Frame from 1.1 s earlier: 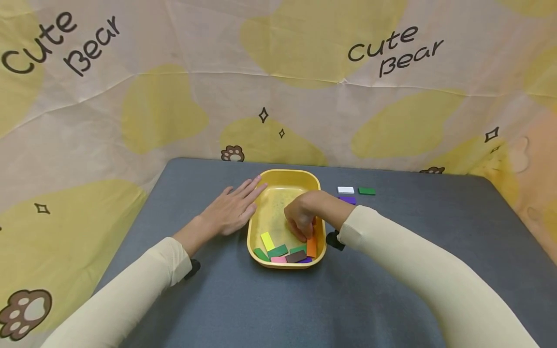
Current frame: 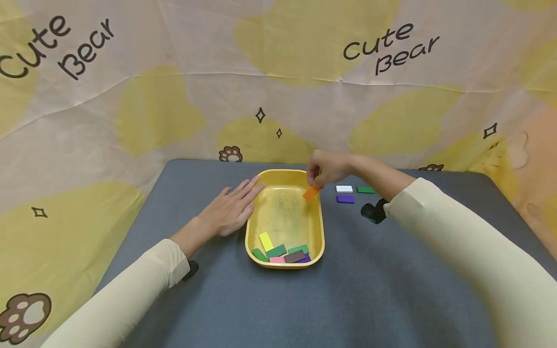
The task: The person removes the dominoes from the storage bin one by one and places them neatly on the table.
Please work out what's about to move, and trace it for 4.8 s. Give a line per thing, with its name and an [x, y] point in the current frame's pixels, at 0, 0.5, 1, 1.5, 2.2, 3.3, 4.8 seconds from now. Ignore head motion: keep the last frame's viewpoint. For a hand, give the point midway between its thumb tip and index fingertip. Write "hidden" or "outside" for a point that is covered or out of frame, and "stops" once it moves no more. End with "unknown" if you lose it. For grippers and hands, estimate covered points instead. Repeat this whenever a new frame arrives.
orange domino: [311, 193] [340, 186] [361, 192] [368, 193] [369, 199] [369, 200] hidden
right hand: [313, 187] [342, 181] [361, 188] [369, 191] [370, 197] [369, 195] [295, 199]

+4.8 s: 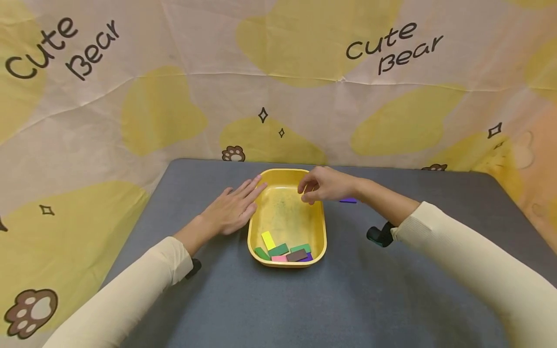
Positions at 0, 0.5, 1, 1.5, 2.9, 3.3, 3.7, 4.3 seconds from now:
brown domino: [297, 256] [297, 256] [297, 256] [298, 259] [298, 258] [299, 255] [306, 233] [329, 208]
right hand: [298, 199] [288, 233] [287, 247] [286, 253] [289, 263] [290, 255] [294, 230] [325, 203]

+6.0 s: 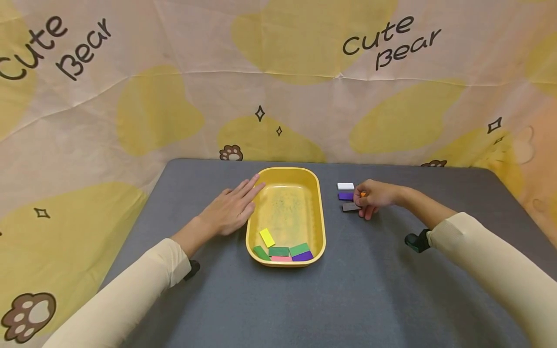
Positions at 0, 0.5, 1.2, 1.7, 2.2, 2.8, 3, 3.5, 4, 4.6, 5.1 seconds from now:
right hand: [354, 205] [351, 204] [350, 203] [351, 201] [346, 191] [302, 187] [295, 195] [286, 217] [280, 231] [278, 243] [273, 246]

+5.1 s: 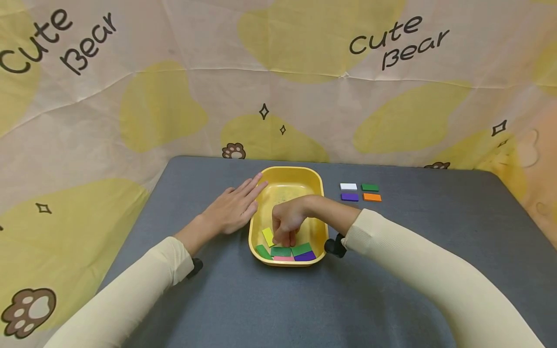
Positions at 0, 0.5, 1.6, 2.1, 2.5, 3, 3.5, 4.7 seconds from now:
pink domino: [284, 258] hidden hidden hidden [289, 260] [301, 240] [325, 216] [367, 207]
right hand: [276, 245] [276, 253] [278, 262] [276, 263] [279, 263] [288, 240] [315, 216] [366, 204]

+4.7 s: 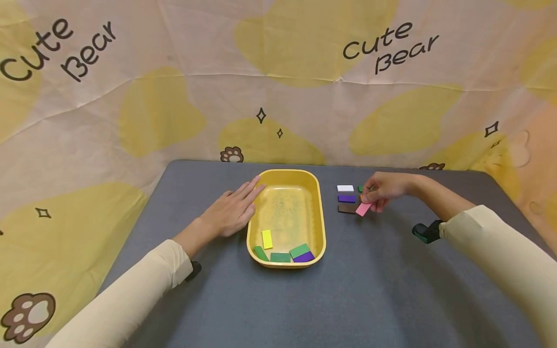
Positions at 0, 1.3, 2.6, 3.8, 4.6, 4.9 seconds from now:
right hand: [362, 204] [372, 207] [364, 190] [280, 207] [264, 231] [265, 233]

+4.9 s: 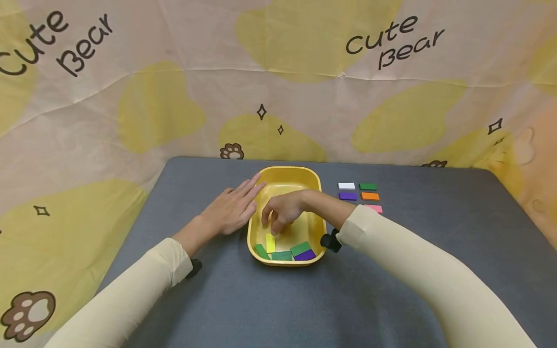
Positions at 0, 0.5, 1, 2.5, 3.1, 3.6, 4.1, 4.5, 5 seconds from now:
yellow domino: [271, 243] [273, 245] [274, 246] [310, 198] [338, 195] [351, 207] [352, 215] stops
right hand: [265, 231] [266, 234] [270, 238] [309, 193] [338, 191] [353, 204] [356, 213] stops

